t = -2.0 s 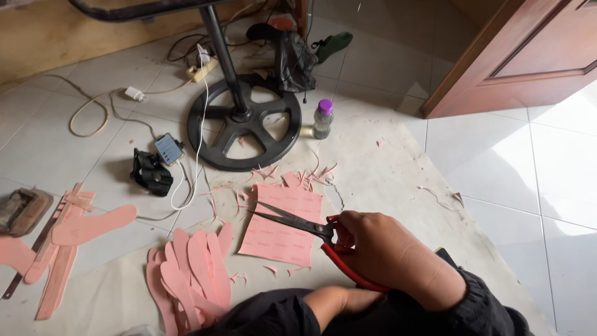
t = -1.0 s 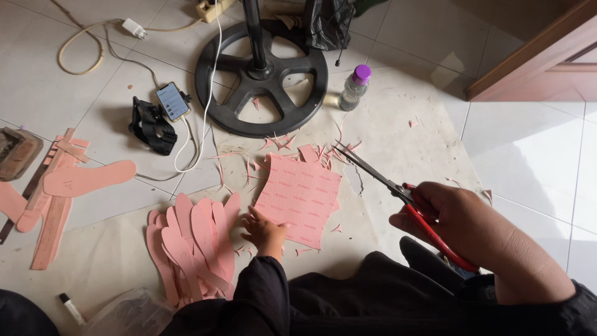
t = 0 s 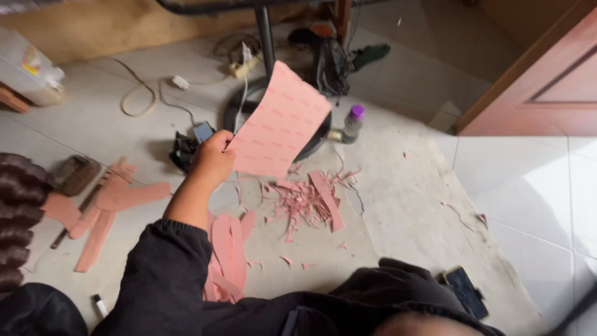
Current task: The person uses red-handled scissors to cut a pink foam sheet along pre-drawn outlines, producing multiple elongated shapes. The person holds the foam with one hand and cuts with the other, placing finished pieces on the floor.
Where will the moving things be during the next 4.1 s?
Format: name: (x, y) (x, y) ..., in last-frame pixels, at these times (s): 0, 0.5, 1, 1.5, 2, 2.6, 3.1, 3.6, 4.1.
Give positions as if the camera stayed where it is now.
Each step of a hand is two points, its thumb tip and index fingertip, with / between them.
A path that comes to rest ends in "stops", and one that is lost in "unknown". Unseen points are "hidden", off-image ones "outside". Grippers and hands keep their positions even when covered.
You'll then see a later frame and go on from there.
red-handled scissors: (571, 317) (401, 130) (407, 119) (397, 120) (401, 126) (415, 128) (354, 148) (306, 177) (311, 180)
pink foam sheet with drawn outlines: (278, 123) (278, 157) (280, 103) (268, 89) (268, 92) (295, 70) (174, 81) (165, 102) (151, 150)
left hand: (244, 145)/(241, 137) (198, 140)/(196, 147) (236, 143)/(240, 125) (219, 130)/(222, 109) (221, 134)/(223, 111) (333, 210)/(332, 201) (262, 148)/(282, 144) (256, 154)/(294, 156) (283, 181)/(306, 185)
right hand: (376, 272)/(371, 244) (367, 131)/(376, 137) (368, 135)/(384, 132) (365, 141)/(378, 140) (364, 149)/(384, 145) (367, 138)/(385, 141) (324, 159)/(332, 160) (289, 190)/(287, 204) (292, 190)/(290, 198)

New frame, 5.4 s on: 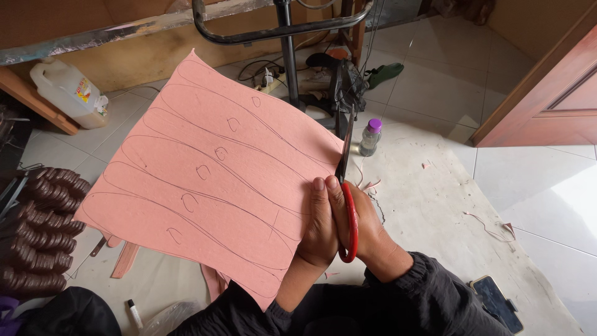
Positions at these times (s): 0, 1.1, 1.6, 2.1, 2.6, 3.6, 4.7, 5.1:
red-handled scissors: (341, 177) (345, 178) (348, 176) (357, 172) (354, 173) (352, 171) (390, 155) (396, 150)
pink foam sheet with drawn outlines: (219, 173) (201, 141) (207, 135) (228, 120) (227, 123) (245, 119) (280, 118) (310, 123)
left hand: (324, 179)/(346, 196) (306, 173)/(332, 175) (306, 168)/(334, 169) (319, 174)/(348, 174) (316, 174)/(344, 177) (310, 176)/(333, 177) (298, 192)/(304, 194) (316, 193)/(320, 177)
right hand: (332, 177)/(330, 208) (333, 181)/(342, 215) (336, 181)/(347, 213) (350, 176)/(341, 197) (343, 178)/(345, 207) (342, 171)/(342, 203) (365, 161)/(353, 171) (363, 166)/(358, 158)

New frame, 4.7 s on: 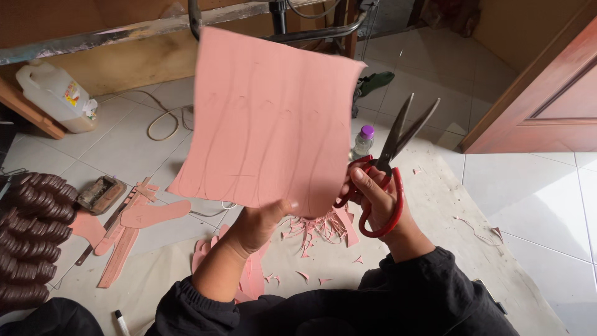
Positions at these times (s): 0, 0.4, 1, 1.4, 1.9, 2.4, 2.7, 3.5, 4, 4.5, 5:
red-handled scissors: (383, 164) (389, 159) (386, 160) (374, 168) (345, 186) (352, 185) (353, 184) (354, 181) (354, 179) (359, 175) (365, 173)
pink foam sheet with drawn outlines: (272, 126) (303, 132) (309, 133) (264, 115) (252, 118) (259, 122) (256, 123) (255, 124) (259, 124) (263, 124) (277, 134)
left hand: (291, 202)/(298, 203) (309, 203)/(313, 186) (317, 198)/(322, 187) (300, 194)/(300, 184) (295, 205)/(300, 190) (299, 210)/(305, 196) (299, 209)/(307, 195) (306, 209)/(308, 196) (305, 206)/(309, 195) (307, 195)/(316, 188) (313, 203)/(322, 194)
right hand: (359, 170)/(346, 180) (356, 175)/(351, 166) (355, 177)/(352, 169) (351, 171)/(349, 189) (332, 195)/(332, 212) (337, 193)/(339, 208) (337, 193)/(341, 208) (342, 180)/(348, 214) (340, 178)/(349, 217) (347, 175)/(353, 212) (354, 168)/(352, 208)

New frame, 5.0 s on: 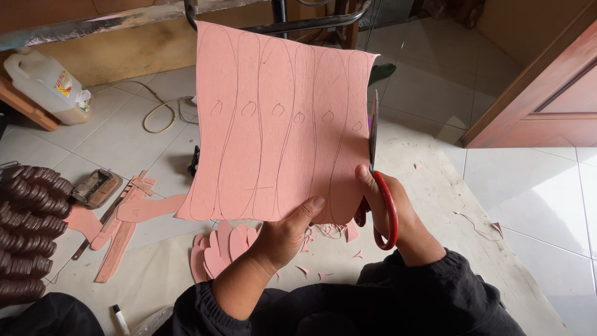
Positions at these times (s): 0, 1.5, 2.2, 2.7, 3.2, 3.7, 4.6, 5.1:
red-handled scissors: (372, 169) (370, 166) (366, 163) (371, 162) (371, 161) (370, 161) (364, 158) (374, 151)
pink foam sheet with drawn outlines: (282, 129) (288, 141) (285, 141) (286, 140) (287, 141) (288, 142) (287, 148) (292, 144)
right hand: (362, 164)/(357, 204) (362, 160)/(347, 199) (358, 160)/(348, 195) (364, 156)/(348, 186) (360, 157)/(351, 196) (358, 161)/(358, 196) (356, 155)/(344, 190) (371, 147)/(352, 172)

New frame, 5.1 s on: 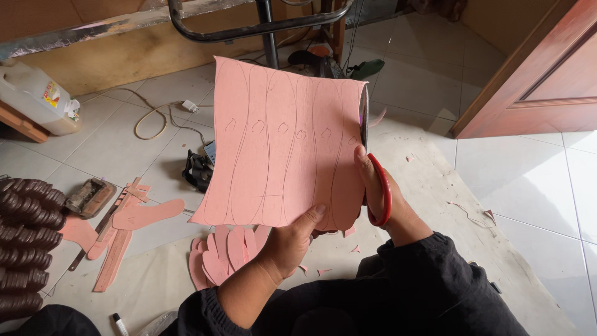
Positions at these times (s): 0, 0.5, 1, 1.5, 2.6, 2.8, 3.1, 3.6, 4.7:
red-handled scissors: (367, 151) (391, 151) (379, 158) (363, 176) (345, 192) (355, 180) (337, 202) (346, 183) (388, 153)
pink foam sheet with drawn outlines: (285, 147) (277, 139) (317, 176) (295, 228) (296, 228) (297, 234) (287, 239) (289, 231) (253, 151)
left hand: (323, 203)/(332, 191) (314, 201)/(320, 191) (314, 195)/(309, 176) (287, 171)/(267, 181) (278, 166)/(276, 167) (265, 159)/(273, 163) (281, 168)/(277, 173) (278, 163)/(272, 169) (281, 231)/(287, 230)
right hand: (364, 148)/(346, 173) (365, 159)/(356, 163) (356, 177)/(359, 177) (345, 200)/(338, 188) (336, 209)/(338, 208) (348, 193)/(341, 199) (338, 218)/(337, 221) (334, 205)/(332, 206) (377, 156)/(357, 168)

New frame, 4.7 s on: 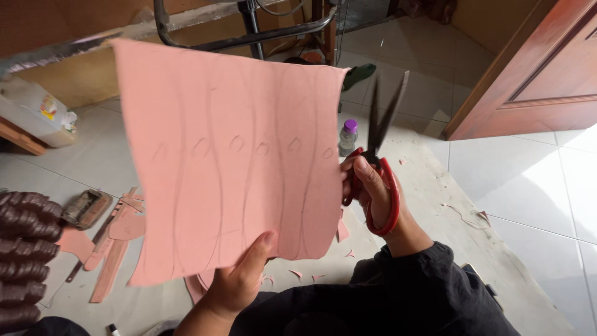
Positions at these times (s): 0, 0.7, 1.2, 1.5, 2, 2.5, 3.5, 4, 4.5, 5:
red-handled scissors: (372, 158) (331, 173) (331, 171) (330, 171) (328, 169) (328, 170) (328, 169) (336, 165) (332, 170) (335, 166)
pink foam sheet with drawn outlines: (238, 161) (235, 192) (234, 199) (234, 199) (237, 200) (242, 201) (246, 202) (251, 206) stops
left hand: (268, 240)/(275, 238) (266, 260)/(261, 232) (268, 262)/(264, 233) (269, 262)/(261, 234) (270, 262)/(266, 238) (273, 261)/(275, 241) (275, 262)/(285, 247) (282, 267)/(280, 241) stops
right hand: (360, 161)/(343, 173) (323, 181)/(323, 205) (322, 179)/(324, 205) (320, 177)/(326, 208) (319, 169)/(327, 210) (316, 169)/(325, 212) (321, 167)/(312, 199) (328, 162)/(324, 196) (321, 171)/(323, 202) (329, 164)/(327, 195)

